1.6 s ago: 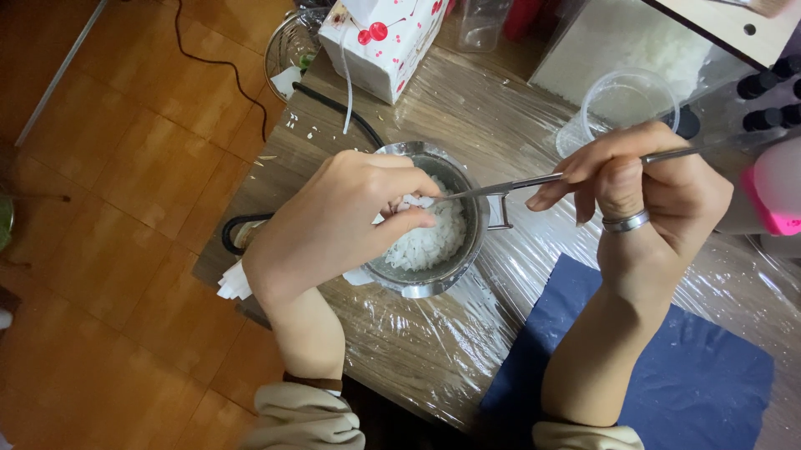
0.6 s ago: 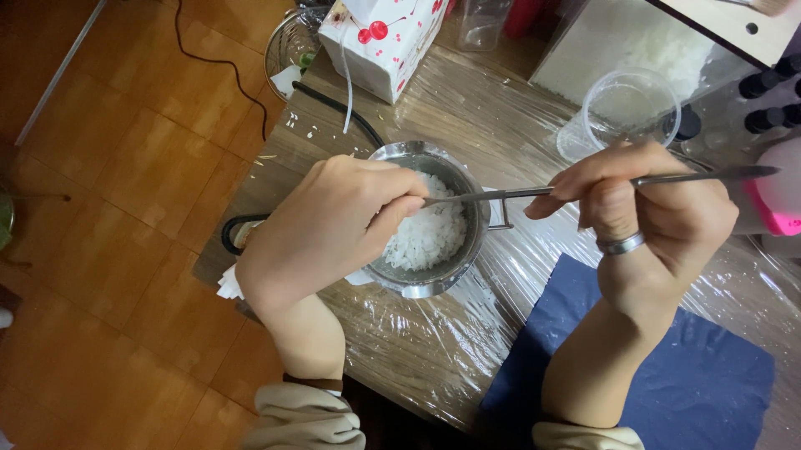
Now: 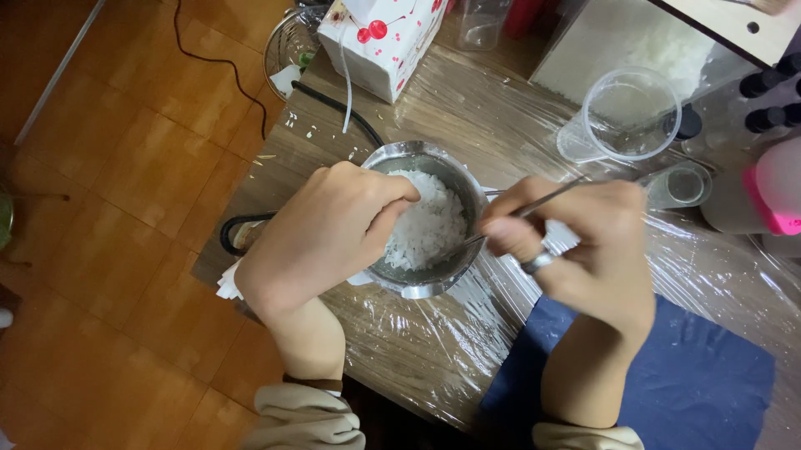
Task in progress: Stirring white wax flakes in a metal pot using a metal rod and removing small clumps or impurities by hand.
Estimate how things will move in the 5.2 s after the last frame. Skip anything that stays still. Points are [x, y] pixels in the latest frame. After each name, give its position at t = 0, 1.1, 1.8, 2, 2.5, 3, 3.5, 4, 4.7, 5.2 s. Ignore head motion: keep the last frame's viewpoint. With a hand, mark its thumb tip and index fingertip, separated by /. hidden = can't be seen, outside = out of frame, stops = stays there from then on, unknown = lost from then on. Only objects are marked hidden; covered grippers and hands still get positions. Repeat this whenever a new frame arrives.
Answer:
thin metal stirring rod: [507, 220] [473, 207] [472, 206] [473, 226] [467, 213] [424, 240] [454, 246] [449, 219] [450, 219] [474, 211]
left hand: [388, 197]/[372, 225] [394, 206]/[398, 216] [391, 189]/[406, 189] [398, 195]/[408, 182] [401, 202]/[397, 190] [406, 203]/[397, 184] [412, 205]/[396, 179] [402, 202]/[395, 183] stops
right hand: [482, 218]/[486, 234] [447, 212]/[463, 218] [451, 205]/[469, 218] [439, 233]/[447, 240] [441, 221]/[447, 220] [404, 257]/[402, 247] [418, 255]/[426, 258] [419, 227]/[432, 226] [422, 228]/[432, 230] [456, 209]/[465, 221]

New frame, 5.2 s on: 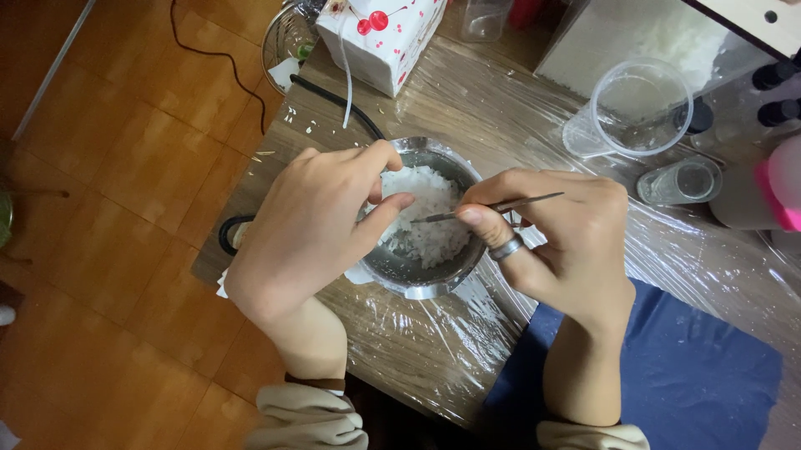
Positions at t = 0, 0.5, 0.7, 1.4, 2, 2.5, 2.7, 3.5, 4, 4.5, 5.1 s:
thin metal stirring rod: [482, 209] [522, 204] [535, 194] [478, 212] [468, 211] [482, 227] [497, 209] [460, 227] [476, 254] [461, 234] [458, 242]
left hand: [407, 198]/[394, 180] [408, 198]/[395, 181] [410, 198]/[396, 181] [404, 198]/[399, 189] [402, 197]/[399, 188] [403, 196]/[396, 190] [400, 196]/[396, 191] [414, 216]/[421, 217] [399, 211]/[433, 209] [395, 193]/[421, 202] [399, 197]/[415, 211]
right hand: [463, 207]/[472, 220] [514, 195]/[506, 206] [527, 181]/[516, 201] [460, 210]/[460, 215] [464, 211]/[461, 218] [477, 222]/[478, 234] [492, 207]/[482, 221] [452, 220]/[449, 227] [474, 248]/[465, 259] [458, 236]/[457, 245] [454, 243]/[456, 255]

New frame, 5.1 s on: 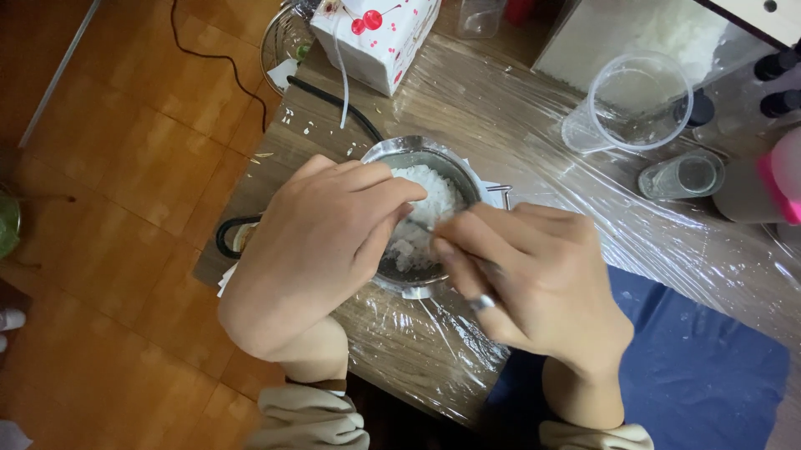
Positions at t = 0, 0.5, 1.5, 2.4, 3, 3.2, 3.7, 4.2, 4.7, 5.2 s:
thin metal stirring rod: [451, 243] [452, 251] [478, 266] [470, 253] [460, 246] [454, 236] [448, 233] [440, 245] [436, 236] [451, 224]
right hand: [446, 243]/[449, 255] [446, 252]/[445, 260] [470, 258]/[466, 271] [462, 247]/[458, 254] [458, 246]/[452, 251] [448, 234]/[450, 242] [444, 234]/[440, 242] [434, 242]/[437, 254] [424, 237]/[432, 246] [452, 226]/[456, 238]

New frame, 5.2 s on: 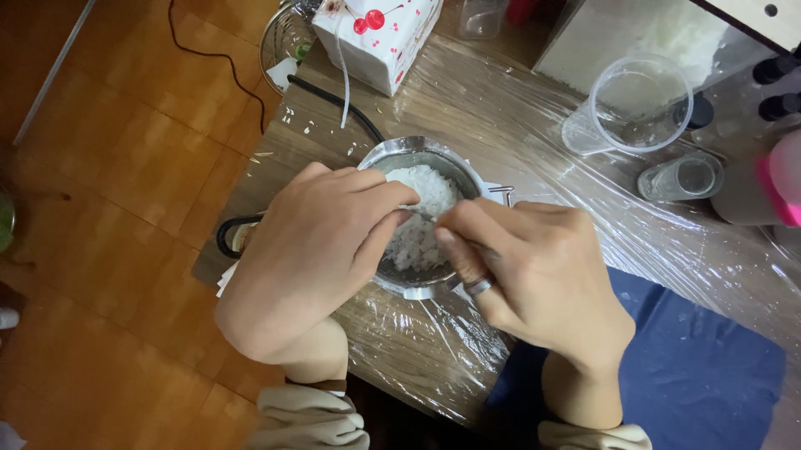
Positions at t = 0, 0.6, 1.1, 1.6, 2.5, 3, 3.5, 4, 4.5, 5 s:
thin metal stirring rod: [451, 229] [568, 211] [594, 200] [617, 220] [600, 267] [617, 251] [533, 236] [510, 226] [490, 224] [497, 207]
left hand: [395, 202]/[402, 219] [406, 220]/[411, 205] [419, 217]/[405, 216] [415, 201]/[411, 222] [424, 189]/[414, 210] [408, 206]/[409, 231] [395, 203]/[394, 219] [388, 198]/[415, 201] [420, 210]/[392, 234] [405, 202]/[406, 219]
right hand: [451, 231]/[455, 243] [643, 191]/[580, 216] [705, 170]/[627, 197] [758, 213]/[669, 221] [719, 345]/[727, 321] [791, 292]/[706, 253] [546, 209]/[516, 245] [512, 211]/[499, 238] [491, 206]/[494, 237] [486, 186]/[486, 196]

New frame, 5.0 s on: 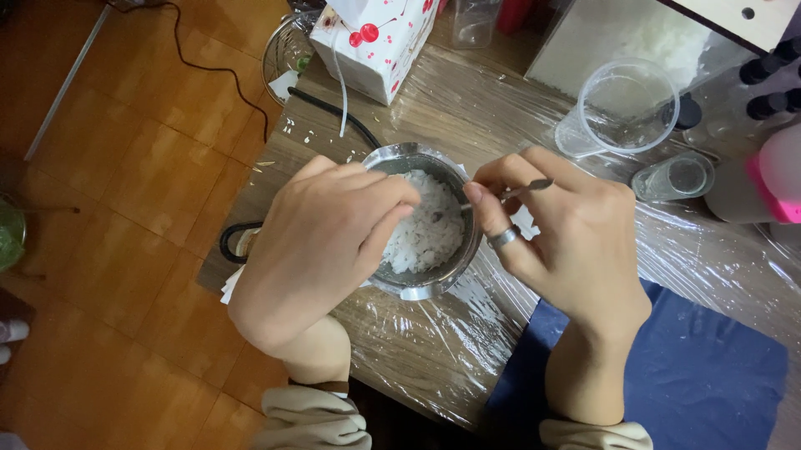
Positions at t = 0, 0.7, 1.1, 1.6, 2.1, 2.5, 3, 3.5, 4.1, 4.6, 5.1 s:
thin metal stirring rod: [488, 201] [482, 188] [497, 175] [502, 157] [526, 143] [506, 139] [539, 149] [495, 150] [678, 179] [631, 176] [521, 163]
metal pot with black handle: [412, 221] [412, 221] [412, 221] [418, 206] [434, 186] [411, 185] [441, 194] [408, 209] [480, 215] [466, 220] [423, 212]
flat white tissue sheet: hidden hidden [363, 317] [369, 270] [372, 252] [375, 259] [376, 250] [357, 265] [416, 303] [391, 342] [370, 339]
left hand: [401, 199]/[403, 216] [399, 209]/[410, 209] [343, 247]/[373, 252] [384, 287]/[369, 270] [388, 286]/[375, 267] [389, 287]/[375, 269] [374, 285]/[378, 283] [372, 289]/[378, 287] [374, 334]/[376, 332] [336, 347]/[342, 337] [308, 345]/[303, 325]
right hand: [477, 182]/[478, 192] [459, 191]/[467, 196] [454, 204]/[467, 179] [463, 189]/[481, 167] [482, 168]/[496, 150] [462, 169]/[475, 140] [490, 179]/[506, 148] [453, 191]/[467, 159] [573, 208]/[634, 186] [541, 208]/[595, 192] [476, 197]/[508, 183]

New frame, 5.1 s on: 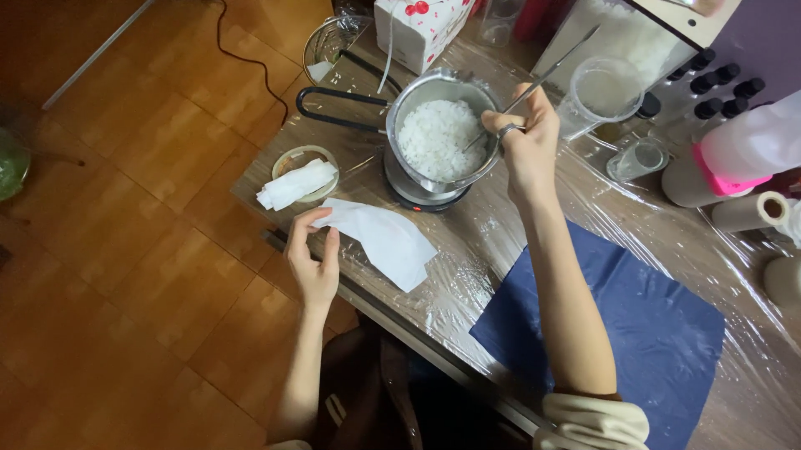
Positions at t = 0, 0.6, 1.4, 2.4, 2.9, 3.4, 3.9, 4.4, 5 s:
thin metal stirring rod: [527, 91] [517, 95] [456, 78] stops
left hand: [332, 228]/[330, 213] [374, 238]/[371, 226] [410, 289]/[375, 234] [412, 286]/[380, 232] [391, 230]/[385, 198] [428, 62]/[423, 52] [453, 66]/[423, 29] [463, 73]/outside [461, 80]/[462, 33]
right hand: [489, 117]/[516, 104] [481, 120]/[502, 109] [485, 98]/[505, 83] [460, 213]/[494, 164] [456, 216]/[499, 149] [483, 56]/[495, 25] [485, 179]/[504, 138] [452, 212]/[473, 169] [479, 216]/[494, 145]

